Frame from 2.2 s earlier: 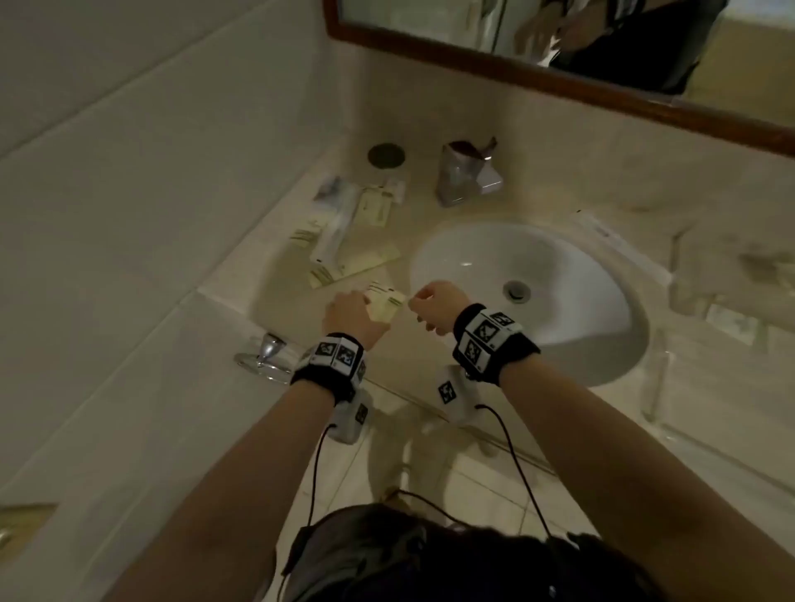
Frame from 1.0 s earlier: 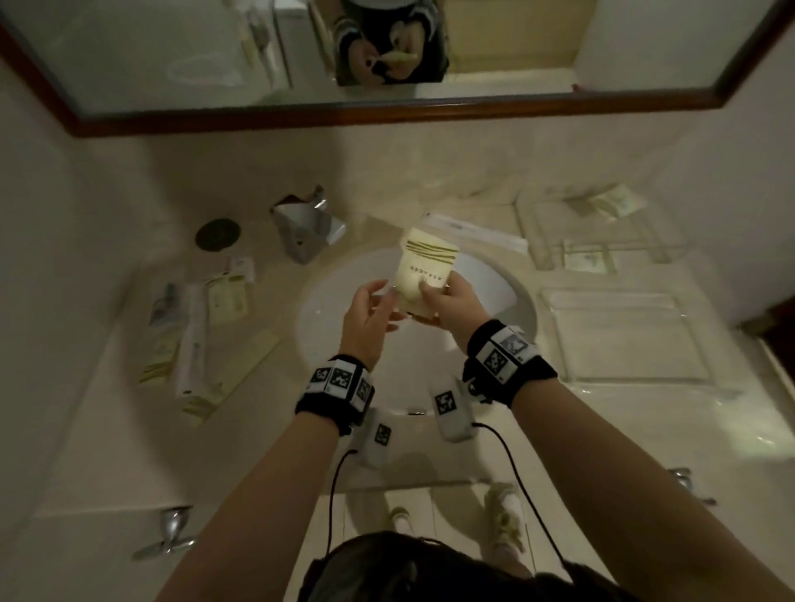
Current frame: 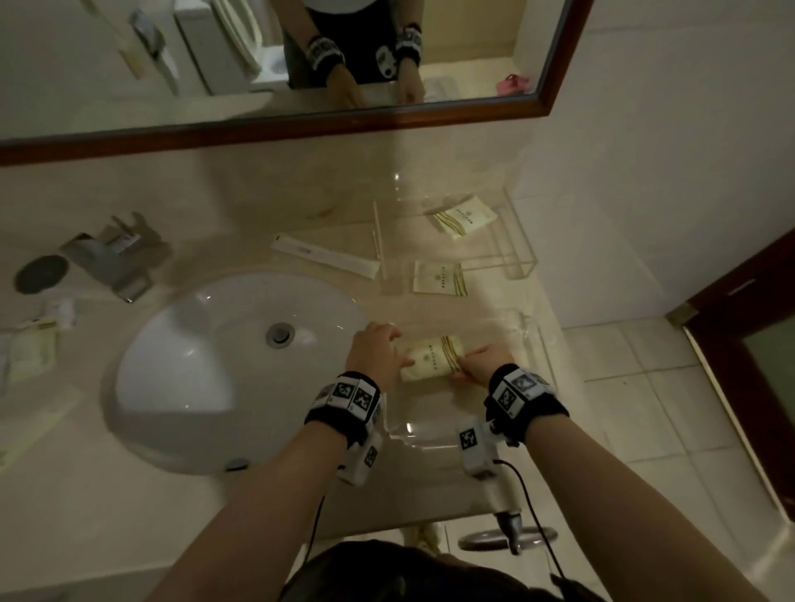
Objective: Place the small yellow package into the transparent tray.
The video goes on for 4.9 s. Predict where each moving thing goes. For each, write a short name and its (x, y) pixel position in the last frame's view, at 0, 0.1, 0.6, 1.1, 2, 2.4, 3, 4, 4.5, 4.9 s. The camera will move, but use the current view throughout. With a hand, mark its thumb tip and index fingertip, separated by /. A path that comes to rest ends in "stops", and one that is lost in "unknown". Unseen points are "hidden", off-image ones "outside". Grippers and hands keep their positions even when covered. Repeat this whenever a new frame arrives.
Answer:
small yellow package: (466, 217) (466, 217) (466, 217) (466, 217) (460, 217) (462, 217) (439, 315) (434, 398) stops
left hand: (413, 359)/(399, 332) (415, 365)/(403, 336) (411, 371)/(406, 341) (421, 363)/(404, 338) (423, 270)/(417, 274) (414, 272)/(408, 279) (438, 291)/(423, 273) (426, 400)/(411, 371) (426, 401)/(410, 375) (428, 404)/(428, 351)
right hand: (455, 361)/(459, 369) (450, 353)/(453, 363) (440, 357)/(449, 353) (433, 350)/(445, 350) (454, 213)/(499, 192) (459, 208)/(484, 207) (431, 316)/(426, 275) (451, 390)/(461, 373) (443, 400)/(453, 384) (448, 391)/(458, 342)

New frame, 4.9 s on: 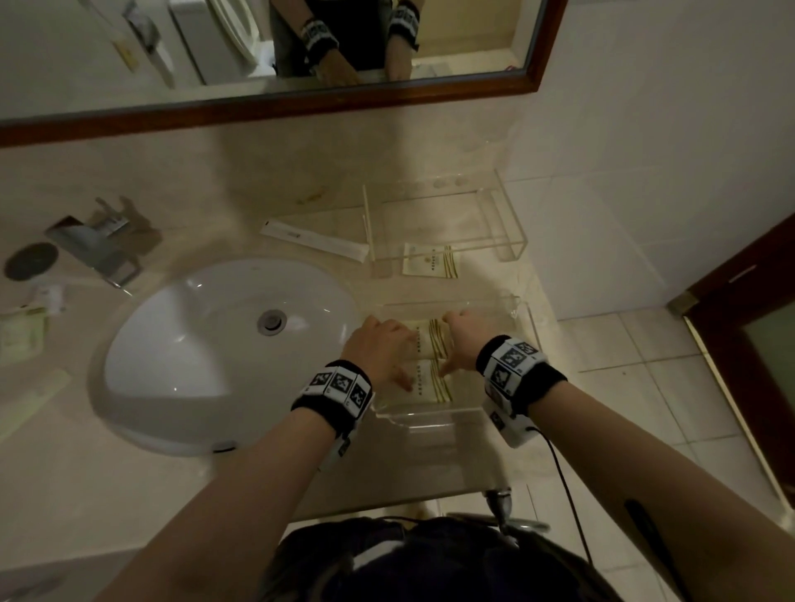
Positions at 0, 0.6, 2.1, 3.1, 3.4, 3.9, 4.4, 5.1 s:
small yellow package: (430, 261) (430, 261) (425, 262) (422, 282) (465, 305) (483, 340) (463, 338) (463, 336)
left hand: (415, 384)/(416, 331) (420, 387)/(422, 329) (398, 302)/(376, 275) (417, 283)/(396, 262) (454, 319)/(436, 283) (461, 358)/(445, 317) (441, 375)/(432, 324) (427, 368)/(423, 323)
right hand: (435, 371)/(447, 323) (437, 369)/(447, 322) (424, 286)/(430, 255) (452, 301)/(435, 281) (506, 289)/(511, 284) (507, 334)/(518, 330) (471, 354)/(473, 323) (470, 342)/(471, 316)

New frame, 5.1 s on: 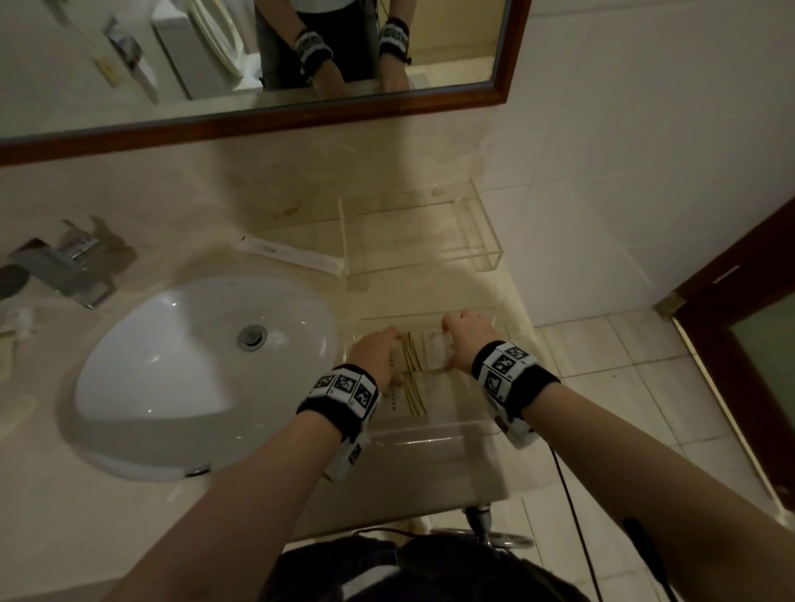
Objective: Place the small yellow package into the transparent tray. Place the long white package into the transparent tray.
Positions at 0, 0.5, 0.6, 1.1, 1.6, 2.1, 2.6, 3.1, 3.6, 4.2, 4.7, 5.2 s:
small yellow package: outside outside outside outside outside outside outside outside outside outside (147, 325) (370, 292)
left hand: (402, 383)/(398, 337) (411, 398)/(400, 340) (411, 399)/(399, 342) (416, 398)/(397, 345) (414, 397)/(408, 342) (414, 358)/(400, 325) (254, 326)/(257, 332) outside outside outside (122, 325)/(107, 335) (332, 289)/(331, 290)
right hand: (446, 355)/(447, 329) (445, 356)/(448, 327) (445, 356)/(448, 327) (444, 356)/(446, 326) (451, 346)/(448, 326) (438, 343)/(449, 321) (312, 303)/(318, 317) outside/(29, 373) outside outside (146, 321)/(161, 317) (373, 297)/(382, 286)

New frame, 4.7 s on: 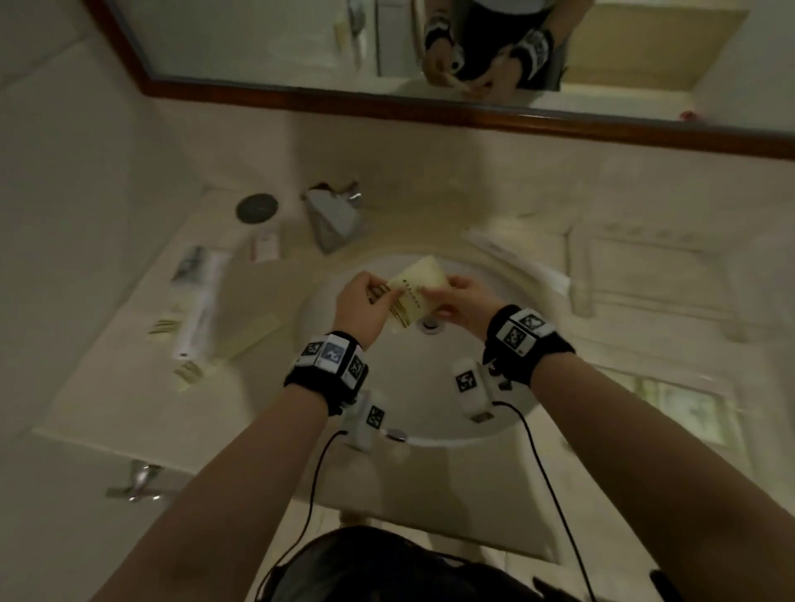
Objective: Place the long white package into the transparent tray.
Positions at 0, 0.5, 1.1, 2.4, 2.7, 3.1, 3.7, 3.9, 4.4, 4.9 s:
small yellow package: (414, 292) (639, 330) (710, 470) (713, 472) (705, 467) stops
left hand: (399, 286)/(384, 291) (612, 316)/(599, 315) (664, 453)/(648, 424) (665, 448)/(655, 387) (645, 452)/(636, 387) (659, 438)/(639, 376) (485, 337)/(476, 346) (399, 350)/(392, 360) (211, 356)/(208, 366) (193, 339)/(169, 341)
right hand: (419, 289)/(422, 287) (648, 338)/(648, 327) (714, 448)/(708, 437) (694, 457)/(692, 397) (690, 470)/(676, 395) (692, 455)/(685, 392) (578, 337)/(579, 345) (487, 329)/(493, 337) (279, 332)/(289, 334) (207, 318)/(214, 310)

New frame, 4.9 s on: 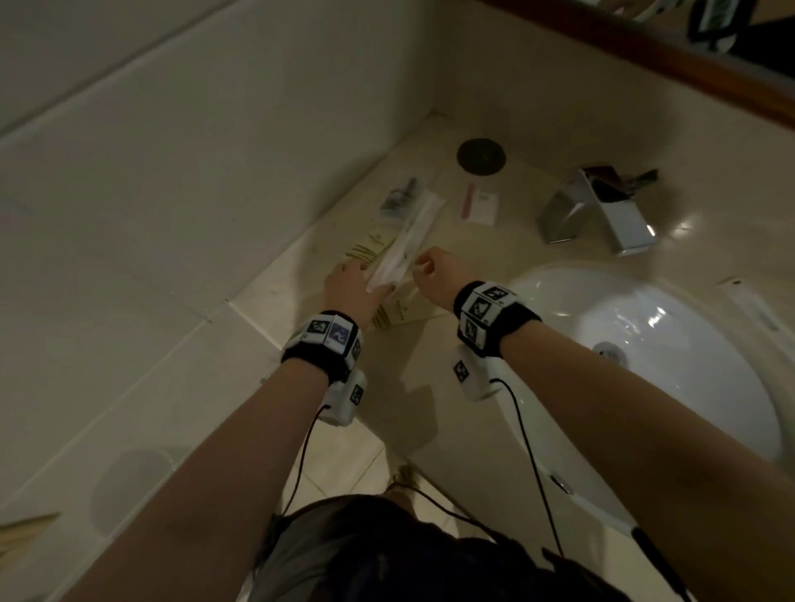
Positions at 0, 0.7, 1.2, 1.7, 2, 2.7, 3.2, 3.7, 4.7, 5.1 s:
long white package: (406, 241) (480, 217) (637, 315) outside outside outside outside outside outside outside
long white package: (760, 317) (760, 317) (760, 317) (760, 317) (760, 317) (760, 317) (760, 317) (760, 317) outside outside
left hand: (393, 283)/(365, 272) (416, 275)/(419, 278) (608, 305)/(560, 271) outside outside outside outside outside/(788, 422) (778, 360)/(739, 341) outside
right hand: (416, 269)/(419, 260) (431, 234)/(440, 243) (631, 359)/(617, 346) outside outside outside outside outside outside outside

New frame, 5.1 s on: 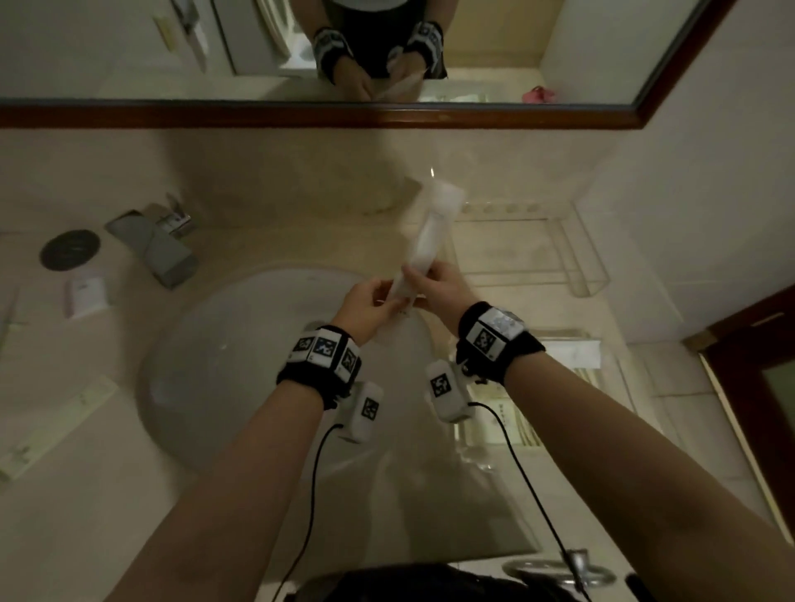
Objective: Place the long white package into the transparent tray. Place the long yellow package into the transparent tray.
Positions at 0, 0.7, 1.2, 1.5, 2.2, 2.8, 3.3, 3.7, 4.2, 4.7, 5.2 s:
long white package: (426, 245) (556, 329) (584, 313) (538, 285) (534, 369) (532, 365) (530, 365) hidden hidden hidden hidden
long yellow package: (56, 428) (56, 428) (56, 428) (56, 428) (56, 428) (56, 428) (56, 428) (56, 428) (56, 428) (49, 432) (92, 370)
left hand: (407, 296)/(402, 290) (495, 338)/(489, 334) (539, 344)/(524, 349) (545, 361)/(504, 320) (482, 356)/(467, 360) (485, 361)/(470, 353) (482, 350)/(456, 332) (376, 329)/(372, 336) (88, 427)/(89, 432) (44, 456)/(2, 419) (99, 396)/(102, 386)
right hand: (404, 266)/(403, 268) (581, 307)/(579, 319) (563, 331)/(553, 332) (551, 347)/(545, 345) (596, 363)/(591, 362) (606, 348)/(592, 347) (601, 331)/(584, 331) (450, 308)/(447, 314) (157, 375)/(171, 378) (52, 415)/(73, 408) (88, 403)/(118, 400)

